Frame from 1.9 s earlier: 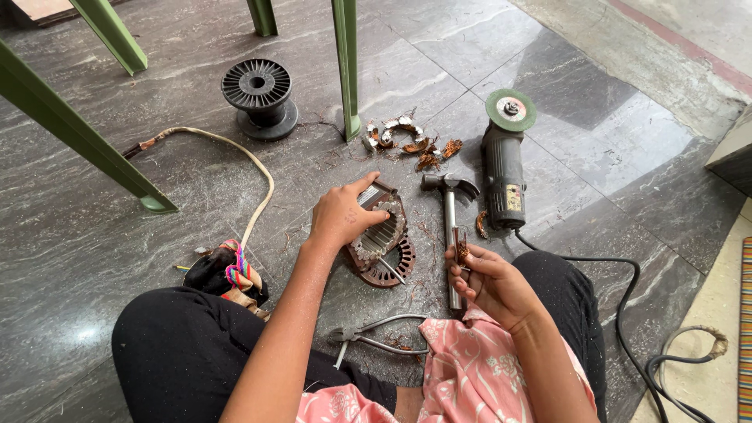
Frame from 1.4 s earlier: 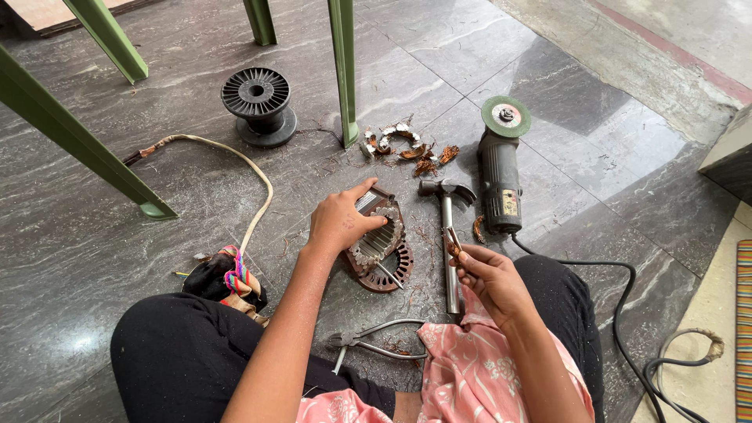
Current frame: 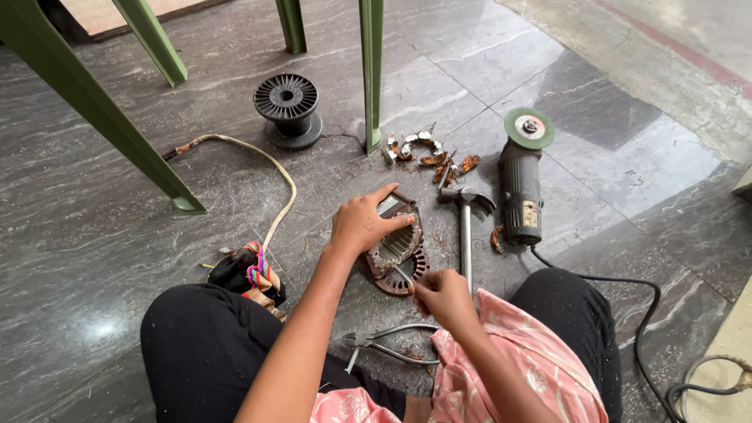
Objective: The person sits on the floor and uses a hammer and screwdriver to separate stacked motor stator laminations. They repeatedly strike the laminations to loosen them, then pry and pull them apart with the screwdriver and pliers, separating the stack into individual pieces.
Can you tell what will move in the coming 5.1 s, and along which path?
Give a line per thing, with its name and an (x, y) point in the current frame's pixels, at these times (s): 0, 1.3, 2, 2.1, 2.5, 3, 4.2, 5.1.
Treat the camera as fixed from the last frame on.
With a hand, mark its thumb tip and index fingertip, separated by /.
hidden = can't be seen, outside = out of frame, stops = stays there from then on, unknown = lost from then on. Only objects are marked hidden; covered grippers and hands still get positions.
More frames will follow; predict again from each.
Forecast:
brown stator with white insulation: (394, 235) (394, 240) (396, 242) (401, 241) (415, 259) (431, 277) (428, 285) (423, 282)
green-handled screwdriver: (396, 268) (390, 266) (351, 228) (351, 228) (351, 228) (387, 235) (538, 314) (512, 265)
left hand: (413, 224)/(394, 184) (415, 229)/(398, 188) (419, 229)/(402, 190) (427, 238)/(411, 195) (447, 263)/(433, 222) (452, 299)/(473, 264) (447, 320)/(464, 294) (382, 287)/(384, 292)
right hand: (409, 285)/(411, 291) (397, 318)/(401, 278) (407, 310)/(405, 279) (440, 283)/(434, 268) (417, 203)/(419, 199) (357, 211)/(344, 208) (440, 285)/(461, 291) (426, 270)/(436, 244)

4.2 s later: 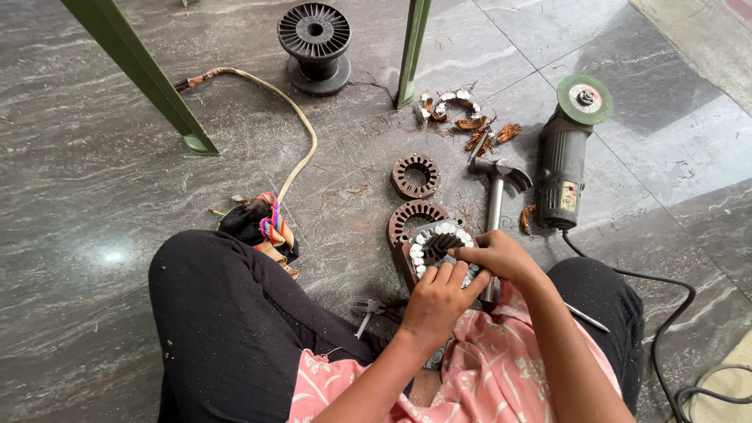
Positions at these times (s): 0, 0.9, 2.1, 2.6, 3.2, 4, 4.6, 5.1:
brown stator with white insulation: (443, 255) (439, 251) (436, 229) (437, 214) (421, 221) (423, 205) stops
green-handled screwdriver: (552, 296) (536, 246) (516, 271) (502, 218) (472, 220) (523, 201) (459, 193) (453, 193)
left hand: (460, 293)/(482, 269) (396, 252)/(396, 256) (423, 214)/(409, 196) (424, 215)/(397, 207) (405, 227)/(382, 216) (405, 204)/(403, 189) (428, 224)/(438, 210) (423, 224)/(436, 210)
right hand: (455, 256)/(475, 264) (445, 239)/(457, 214) (459, 234)/(475, 233) (459, 205)/(465, 185) (439, 207)/(434, 188) (592, 134)/(538, 146) (479, 145)/(456, 174) (453, 153)/(447, 167)

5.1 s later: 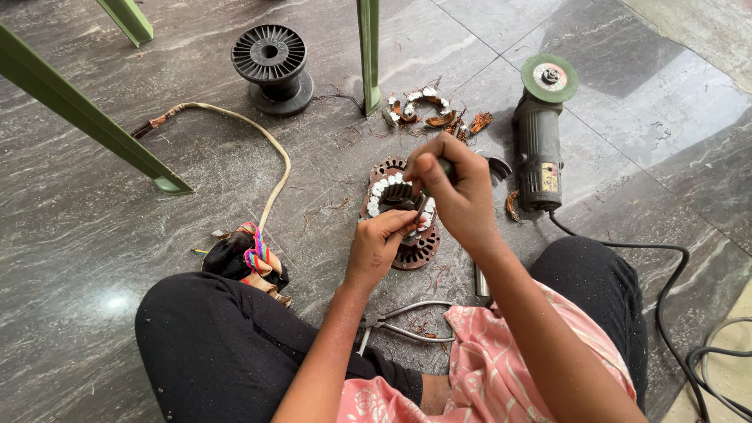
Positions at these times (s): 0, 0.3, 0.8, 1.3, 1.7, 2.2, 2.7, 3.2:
green-handled screwdriver: (431, 192) (432, 188) (423, 187) (421, 167) (412, 160) (412, 160) (416, 162) (405, 169)
left hand: (408, 226)/(419, 210) (412, 222)/(419, 208) (421, 206)/(419, 195) (420, 186)/(416, 175) (417, 178)/(410, 166) (418, 175)/(415, 163) (418, 176)/(417, 165) (420, 177)/(419, 170)
right hand: (420, 154)/(418, 169) (429, 182)/(423, 153) (415, 187)/(414, 167) (412, 165)/(417, 145) (403, 162)/(406, 141) (406, 162)/(405, 140) (409, 162)/(410, 141) (503, 108)/(477, 117)

